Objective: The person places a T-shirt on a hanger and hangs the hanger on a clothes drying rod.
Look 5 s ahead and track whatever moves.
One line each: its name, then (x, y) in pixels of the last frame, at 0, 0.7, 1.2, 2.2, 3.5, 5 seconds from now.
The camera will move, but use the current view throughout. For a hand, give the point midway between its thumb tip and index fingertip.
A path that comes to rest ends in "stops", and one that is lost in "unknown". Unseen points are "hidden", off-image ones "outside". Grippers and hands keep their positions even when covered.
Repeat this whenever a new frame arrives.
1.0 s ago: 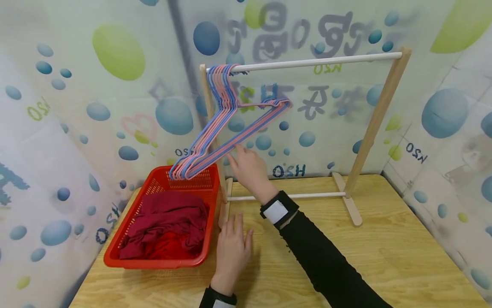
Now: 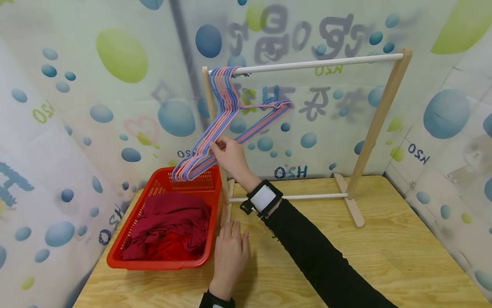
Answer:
pink clothes hanger: (238, 120) (239, 121) (244, 124) (262, 124) (296, 165) (317, 185)
right hand: (216, 145) (224, 141) (231, 139) (249, 141) (298, 188) (342, 211)

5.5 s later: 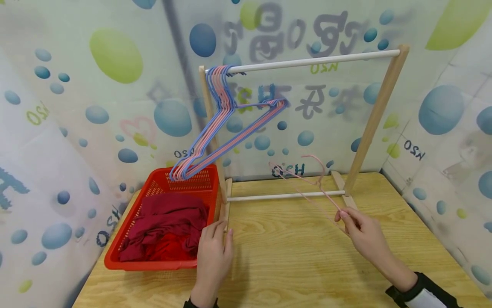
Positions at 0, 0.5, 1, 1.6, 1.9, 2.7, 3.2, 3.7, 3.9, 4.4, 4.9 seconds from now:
pink clothes hanger: (315, 188) (313, 198) (307, 203) (301, 212) (300, 213) (301, 214) (302, 215) (301, 214) (302, 213) (308, 209) (318, 205)
dark red T-shirt: (165, 221) (165, 221) (165, 221) (165, 221) (165, 221) (170, 220) (170, 220) (168, 219) (168, 219) (184, 226) (242, 203)
left hand: (235, 226) (221, 227) (213, 224) (152, 208) (140, 201) (159, 217) (151, 223) (153, 215) (152, 212) (170, 205) (211, 181)
right hand: (344, 216) (346, 223) (340, 230) (336, 238) (336, 240) (337, 242) (336, 242) (336, 242) (337, 241) (342, 238) (348, 234)

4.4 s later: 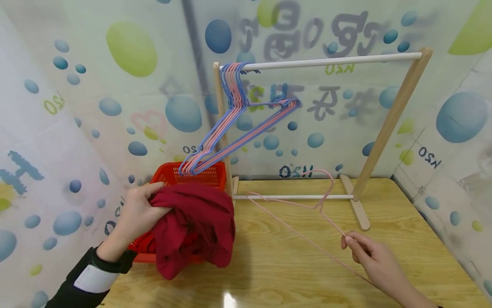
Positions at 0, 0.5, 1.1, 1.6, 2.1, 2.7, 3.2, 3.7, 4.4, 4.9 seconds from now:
pink clothes hanger: (316, 212) (327, 209) (329, 204) (328, 205) (328, 205) (329, 205) (330, 206) (332, 204) (334, 205) (345, 201)
dark red T-shirt: (193, 223) (253, 204) (255, 235) (262, 250) (261, 251) (258, 247) (257, 247) (257, 233) (257, 241) (256, 240)
left hand: (178, 200) (220, 179) (250, 208) (254, 219) (249, 218) (251, 208) (250, 204) (254, 172) (251, 192) (250, 191)
right hand: (350, 244) (357, 240) (363, 237) (362, 238) (361, 239) (362, 240) (362, 241) (364, 240) (365, 240) (380, 239)

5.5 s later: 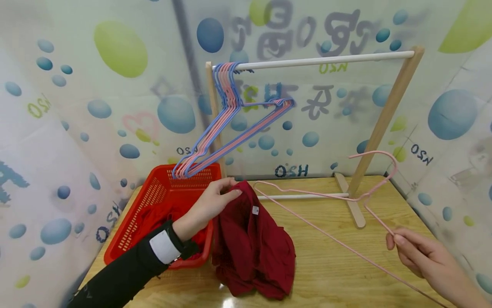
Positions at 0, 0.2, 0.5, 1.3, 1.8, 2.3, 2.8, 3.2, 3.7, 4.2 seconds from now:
pink clothes hanger: (357, 204) (358, 207) (365, 208) (363, 213) (364, 213) (356, 213) (353, 213) (353, 211) stops
left hand: (246, 193) (244, 193) (245, 195) (249, 194) (254, 194) (256, 198) (256, 200) (253, 196) (250, 192) (251, 191)
right hand: (397, 243) (399, 245) (407, 247) (408, 252) (407, 251) (397, 248) (393, 247) (393, 242) (397, 239) (394, 237)

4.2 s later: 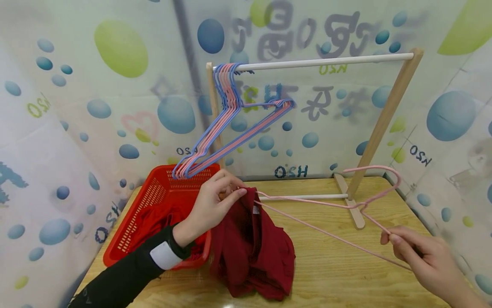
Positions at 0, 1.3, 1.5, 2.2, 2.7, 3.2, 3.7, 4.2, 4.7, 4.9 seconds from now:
pink clothes hanger: (356, 210) (344, 212) (341, 211) (331, 210) (329, 207) (327, 207) (324, 208) (321, 208) (316, 209) (316, 210)
left hand: (252, 191) (254, 199) (256, 201) (259, 207) (260, 203) (261, 201) (264, 205) (265, 206) stops
right hand: (394, 237) (383, 238) (380, 238) (370, 237) (367, 234) (364, 234) (362, 236) (359, 236) (354, 235) (354, 235)

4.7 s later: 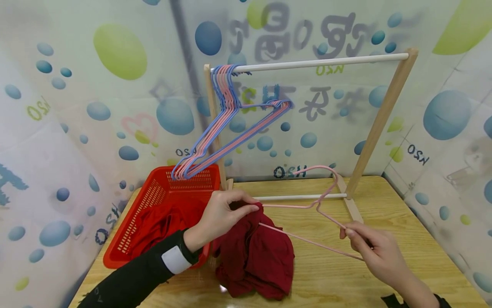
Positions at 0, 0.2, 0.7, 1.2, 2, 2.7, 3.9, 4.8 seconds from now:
pink clothes hanger: (314, 209) (314, 209) (312, 209) (308, 209) (300, 208) (295, 209) (288, 208) (280, 189)
left hand: (265, 207) (265, 207) (266, 207) (269, 208) (271, 208) (275, 209) (282, 210) (273, 192)
right hand: (351, 234) (351, 234) (350, 234) (346, 234) (340, 234) (334, 234) (326, 232) (279, 277)

